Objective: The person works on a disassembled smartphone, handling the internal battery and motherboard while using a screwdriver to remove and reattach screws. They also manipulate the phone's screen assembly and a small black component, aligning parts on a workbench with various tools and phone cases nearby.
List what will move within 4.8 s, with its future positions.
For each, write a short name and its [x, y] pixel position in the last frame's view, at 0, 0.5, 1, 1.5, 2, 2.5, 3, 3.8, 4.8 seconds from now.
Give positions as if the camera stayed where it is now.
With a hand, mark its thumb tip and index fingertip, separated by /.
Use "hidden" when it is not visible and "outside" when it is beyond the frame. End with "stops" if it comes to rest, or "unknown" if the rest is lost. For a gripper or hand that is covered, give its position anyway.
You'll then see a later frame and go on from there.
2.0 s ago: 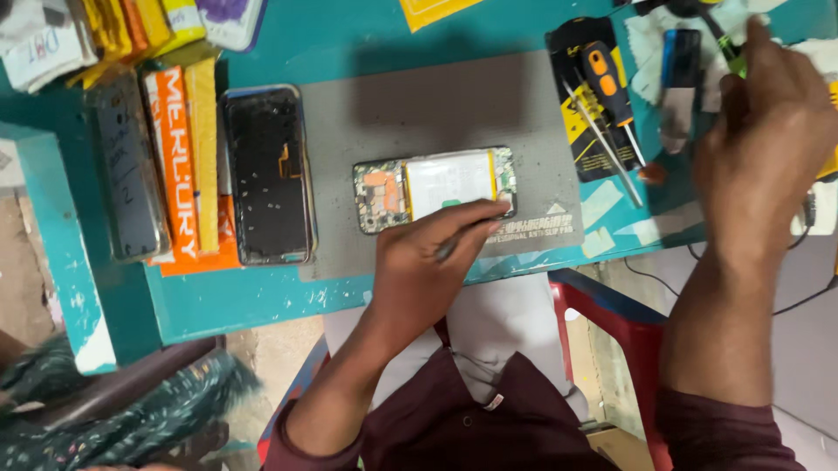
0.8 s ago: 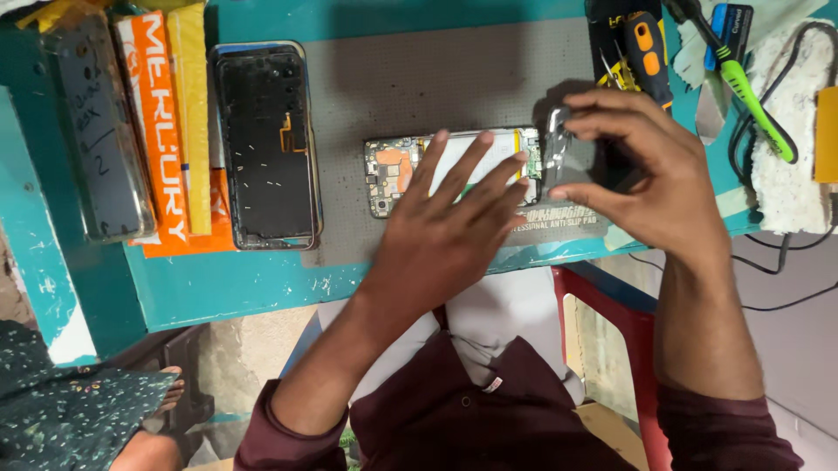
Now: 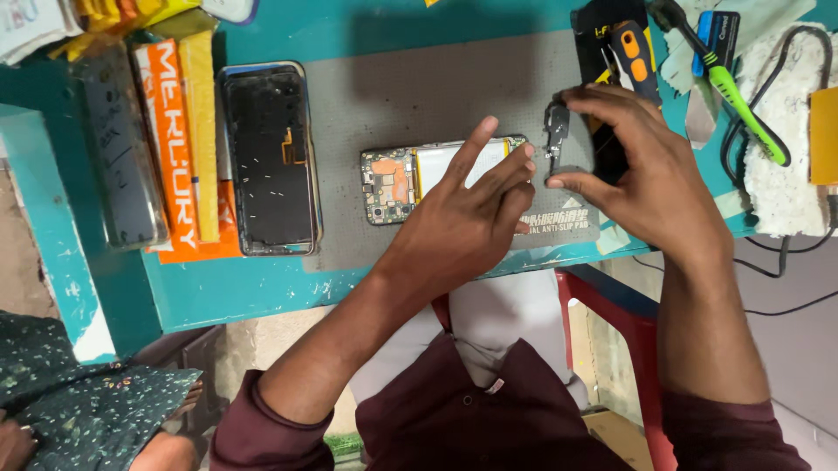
small black speaker module: [555, 133] [557, 116] stops
black phone mid-frame: [271, 160] [271, 160] [271, 160] [271, 160] [271, 160] [282, 157] [285, 161] [277, 167] [394, 113]
left hand: [525, 216]/[514, 197] [523, 219]/[517, 196] [510, 209]/[507, 195] [509, 220]/[514, 205] [511, 228]/[519, 203] [306, 235]/[248, 232] [318, 239]/[214, 244] [313, 235]/[216, 245] [407, 203]/[322, 190]
right hand: [545, 187]/[567, 103] [552, 193]/[580, 81] [533, 198]/[552, 96] [533, 201]/[561, 113] [537, 196]/[577, 114] [534, 196]/[567, 105] [532, 196]/[565, 106] [530, 189]/[567, 104] [546, 184]/[578, 95]

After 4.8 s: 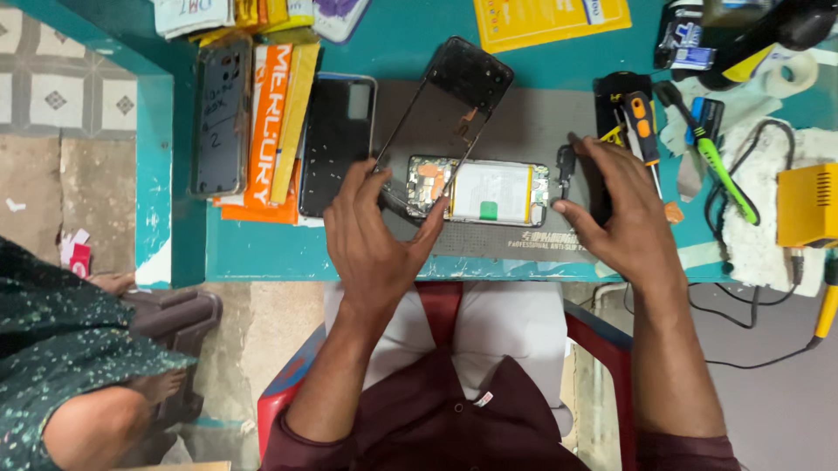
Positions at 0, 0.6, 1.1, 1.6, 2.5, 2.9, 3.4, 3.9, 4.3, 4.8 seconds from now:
black phone mid-frame: [441, 130] [477, 110] [482, 101] [485, 97] [490, 109] stops
left hand: [441, 198]/[382, 170] [472, 172]/[425, 137] [480, 159]/[435, 121] [483, 158]/[433, 111] [489, 168]/[441, 122] [493, 166]/[446, 117] [494, 164]/[444, 118] [518, 209]/[514, 168] [531, 218]/[545, 179] [533, 222]/[535, 191]
right hand: [554, 208]/[588, 138] [547, 221]/[555, 188] [541, 229]/[557, 187] [537, 224]/[553, 187] [537, 229]/[558, 188] [542, 228]/[556, 187] [532, 225]/[555, 188] [537, 230]/[552, 189] [536, 227]/[553, 190] [539, 230]/[556, 176]

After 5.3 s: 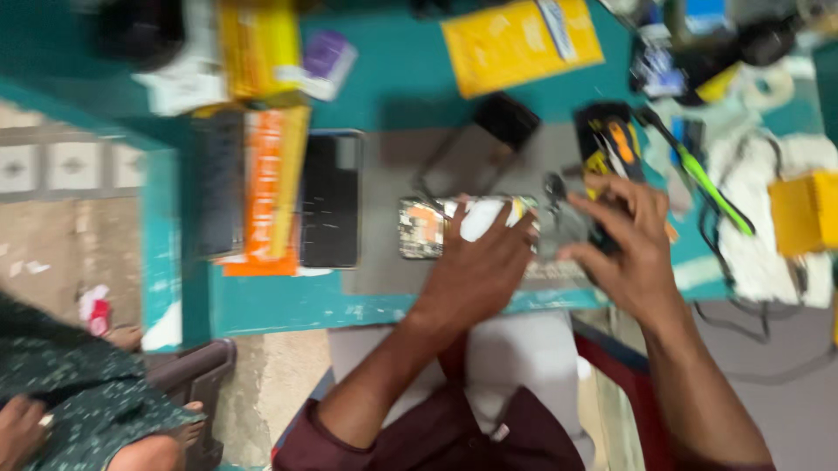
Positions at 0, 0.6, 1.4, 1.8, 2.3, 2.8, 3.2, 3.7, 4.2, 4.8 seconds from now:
small black speaker module: [554, 192] [560, 195] [558, 219] [551, 239] [573, 235] [579, 235] [572, 219] [563, 221] [556, 217] [546, 216]
black phone mid-frame: [478, 154] [478, 154] [478, 154] [478, 154] [491, 140] [488, 122] [475, 134] [454, 153] [444, 161] [450, 165]
left hand: [519, 261]/[523, 244] [538, 258]/[532, 230] [538, 258]/[536, 216] [505, 224]/[504, 195] [508, 164]/[468, 107] [501, 149]/[474, 76] [515, 146]/[456, 86] [497, 180]/[423, 115] [485, 192]/[414, 134] [490, 194]/[422, 138]
right hand: [552, 259]/[569, 201] [559, 230]/[567, 174] [556, 250]/[568, 190] [562, 243]/[558, 212] [565, 253]/[569, 223] [581, 240]/[581, 223] [590, 228]/[590, 208] [576, 219]/[576, 200] [565, 205]/[568, 169] [544, 214]/[547, 173]

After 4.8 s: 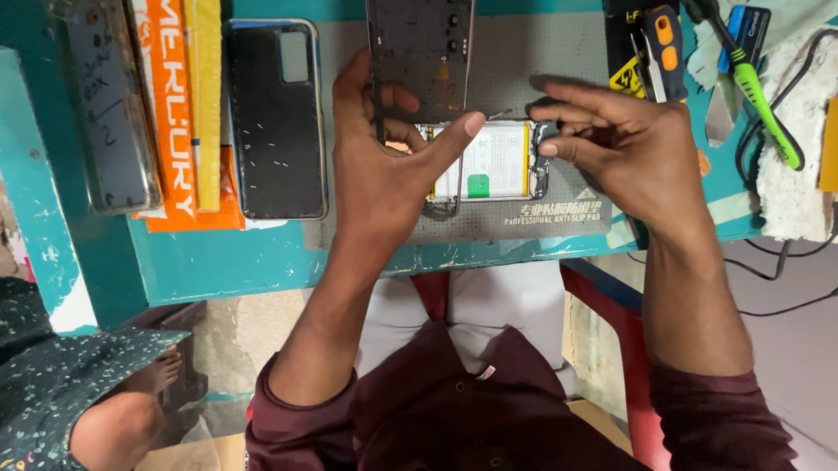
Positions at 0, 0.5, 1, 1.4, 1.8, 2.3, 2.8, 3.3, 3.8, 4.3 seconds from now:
small black speaker module: [547, 144] [582, 135] [558, 184] [547, 187] [563, 191] [565, 182] [547, 168] [557, 170] [567, 167] [570, 217]
black phone mid-frame: [420, 86] [415, 90] [419, 91] [421, 95] [422, 94] [424, 95] [428, 98] [451, 92] [458, 92] [458, 93]
left hand: [476, 126]/[378, 48] [469, 130]/[379, 52] [470, 131]/[379, 49] [472, 134]/[381, 53] [475, 134]/[386, 60] [476, 131]/[387, 60] [477, 133]/[387, 61] [504, 133]/[395, 57] [518, 127]/[407, 56] [523, 124]/[400, 59]
right hand: [546, 143]/[550, 88] [608, 119]/[610, 85] [574, 211]/[584, 180] [543, 221]/[561, 198] [553, 216]/[576, 203] [547, 212]/[572, 209] [532, 206]/[552, 201] [551, 199]/[572, 195] [561, 202]/[580, 200] [596, 200]/[601, 189]

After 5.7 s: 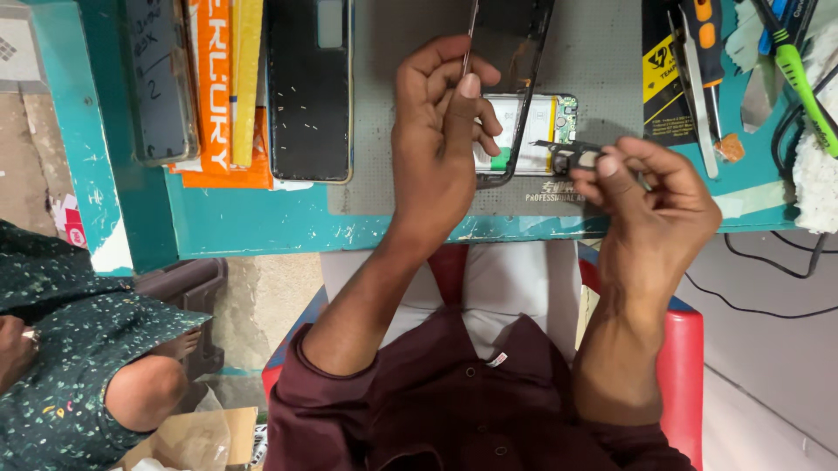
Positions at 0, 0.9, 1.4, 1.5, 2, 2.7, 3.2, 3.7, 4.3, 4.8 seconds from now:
small black speaker module: [574, 156] [513, 188] [519, 186] [520, 187] [515, 185] [518, 184] [523, 181] [528, 178] [494, 164] [453, 145]
black phone mid-frame: [503, 63] [538, 72] [548, 73] [553, 76] [541, 81] [530, 77] [567, 76] [577, 75] [588, 57] [571, 42]
left hand: [472, 82]/[464, 51] [466, 121]/[453, 73] [479, 160]/[446, 75] [480, 179]/[476, 117] [487, 193]/[496, 154] [492, 191]/[499, 150] [496, 191]/[504, 155] [498, 186]/[503, 160] [495, 194]/[487, 147] [457, 163]/[468, 162]
right hand: [610, 154]/[624, 139] [565, 186]/[591, 154] [563, 185]/[604, 159] [559, 186]/[606, 156] [550, 179]/[572, 148] [552, 175]/[578, 134] [556, 177]/[582, 153] [560, 176]/[586, 149] [536, 174]/[546, 150] [487, 186]/[508, 165]

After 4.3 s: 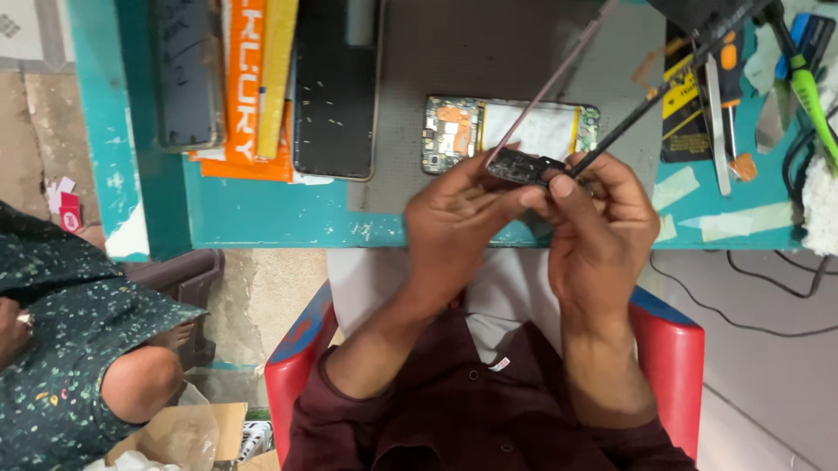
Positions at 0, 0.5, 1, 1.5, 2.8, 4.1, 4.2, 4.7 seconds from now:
small black speaker module: [524, 167] [484, 145] [407, 131] [412, 133] [441, 153] [451, 170] stops
black phone mid-frame: [628, 68] [614, 51] [491, 43] [493, 50] [516, 90] [545, 100] [544, 98] [554, 106]
left hand: [525, 197]/[519, 150] [487, 163]/[496, 163] [422, 143]/[427, 136] [426, 149]/[428, 127] [452, 171]/[439, 160] [457, 182]/[443, 155] stops
right hand: [565, 180]/[575, 157] [515, 189]/[538, 169] [585, 98]/[582, 76] [582, 98]/[551, 85] [548, 134]/[529, 119] [609, 136]/[630, 126] [602, 139]/[623, 124] [575, 127]/[572, 122]

